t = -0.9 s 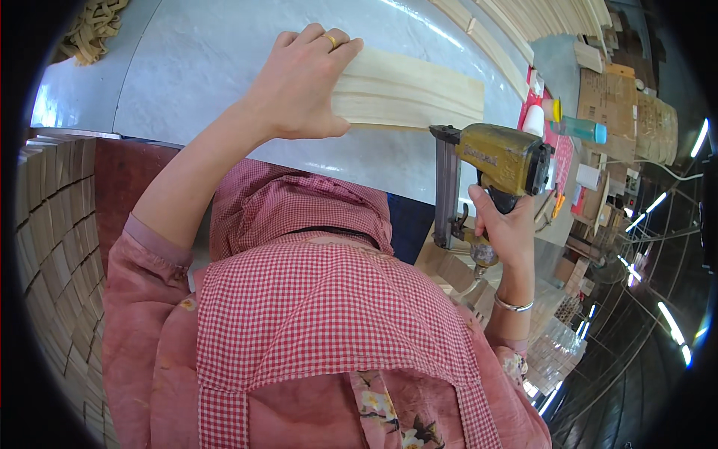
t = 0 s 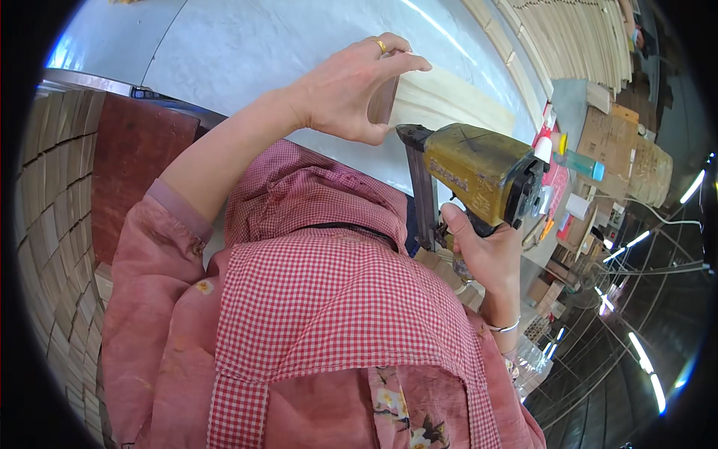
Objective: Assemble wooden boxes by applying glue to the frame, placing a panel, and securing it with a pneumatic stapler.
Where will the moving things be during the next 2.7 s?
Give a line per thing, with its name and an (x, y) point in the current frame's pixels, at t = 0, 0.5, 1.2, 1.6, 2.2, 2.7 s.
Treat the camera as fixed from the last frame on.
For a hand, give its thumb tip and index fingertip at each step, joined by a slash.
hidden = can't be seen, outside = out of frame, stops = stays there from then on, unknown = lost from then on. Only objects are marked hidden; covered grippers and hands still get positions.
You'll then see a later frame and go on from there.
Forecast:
yellow pneumatic stapler: (471, 171) (473, 166) (483, 124) (503, 92) (500, 86) (533, 121)
light wooden box with panel: (443, 103) (444, 100) (427, 79) (422, 100) (424, 100) (435, 107)
left hand: (376, 120)/(425, 65) (377, 120)/(429, 59) (379, 121)/(422, 43) (395, 112)/(372, 33) (391, 111)/(377, 40) (435, 135)/(449, 107)
right hand: (449, 203)/(459, 199) (447, 206)/(463, 191) (458, 167)/(475, 150) (481, 135)/(496, 121) (484, 130)/(497, 122) (517, 155)/(525, 148)

